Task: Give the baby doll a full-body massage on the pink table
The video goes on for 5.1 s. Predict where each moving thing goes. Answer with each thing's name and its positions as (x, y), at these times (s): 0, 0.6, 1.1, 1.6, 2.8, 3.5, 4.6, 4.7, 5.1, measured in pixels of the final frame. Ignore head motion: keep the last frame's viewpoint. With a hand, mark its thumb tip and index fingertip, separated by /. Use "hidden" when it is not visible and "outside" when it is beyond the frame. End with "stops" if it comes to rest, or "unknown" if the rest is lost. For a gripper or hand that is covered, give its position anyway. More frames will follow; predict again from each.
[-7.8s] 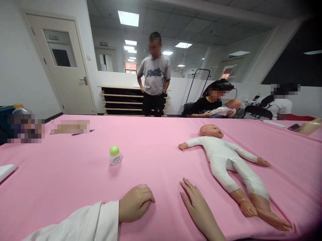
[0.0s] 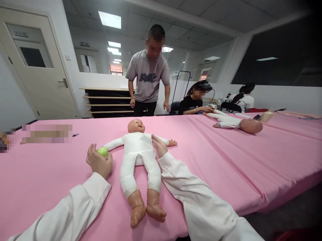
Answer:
small bottle with green cap: (103, 155) (119, 159) (106, 154) (102, 156) stops
left hand: (109, 151)/(96, 142) (120, 160)/(124, 155) (112, 152)/(107, 143) (131, 166)/(132, 151) (132, 168)/(136, 155) (135, 173)/(139, 160) (132, 169)/(136, 157) stops
right hand: (151, 139)/(148, 135) (129, 147)/(119, 148) (129, 148)/(119, 149) (130, 146)/(120, 145) (136, 142)/(116, 146) stops

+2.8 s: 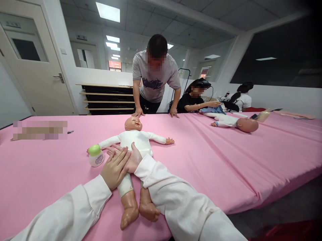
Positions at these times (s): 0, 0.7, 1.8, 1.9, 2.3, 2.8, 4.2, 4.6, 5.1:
left hand: (127, 167)/(132, 154) (130, 172)/(135, 159) (127, 168)/(131, 156) (127, 169)/(133, 158) (127, 169)/(133, 158) (127, 171)/(134, 159) (127, 170)/(134, 159) (127, 169)/(134, 159) (128, 132)/(134, 130)
right hand: (133, 141)/(111, 144) (133, 141)/(111, 144) (132, 140)/(113, 143) (133, 140)/(113, 143) (133, 141)/(113, 144) (132, 141)/(116, 145) (130, 143)/(117, 146) (130, 143)/(117, 146) (135, 126)/(130, 127)

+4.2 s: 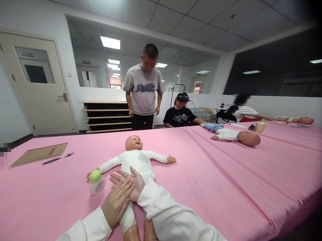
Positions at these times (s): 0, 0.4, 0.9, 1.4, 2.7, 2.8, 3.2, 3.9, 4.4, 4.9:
left hand: (127, 198)/(134, 185) (127, 198)/(134, 185) (128, 156)/(134, 153) (136, 133)/(130, 133) (134, 138)/(132, 135) (133, 138)/(132, 135) (131, 138)/(132, 135) (131, 138)/(132, 135) (133, 138)/(132, 135) (133, 139)/(132, 135)
right hand: (130, 166)/(117, 171) (130, 166)/(117, 171) (134, 148)/(129, 149) (139, 133)/(137, 133) (137, 139)/(136, 135) (137, 139)/(136, 135) (138, 138)/(136, 135) (139, 138)/(136, 135) (136, 139)/(136, 135) (136, 139)/(136, 135)

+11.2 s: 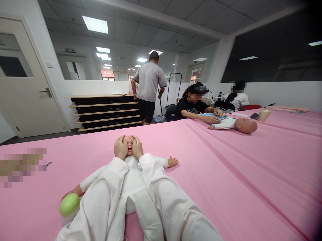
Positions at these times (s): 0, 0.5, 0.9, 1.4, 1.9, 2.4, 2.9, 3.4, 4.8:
left hand: (124, 139)/(125, 135) (126, 139)/(125, 135) (127, 140)/(125, 135) (126, 140)/(125, 135) (125, 140)/(125, 135) (124, 139)/(125, 135) (123, 140)/(125, 135) (124, 141)/(123, 136) (129, 150)/(122, 139)
right hand: (134, 140)/(131, 135) (133, 139)/(131, 135) (131, 141)/(131, 136) (131, 140)/(131, 136) (132, 140)/(131, 136) (133, 140)/(131, 135) (135, 141)/(131, 136) (133, 141)/(132, 135) (134, 148)/(135, 139)

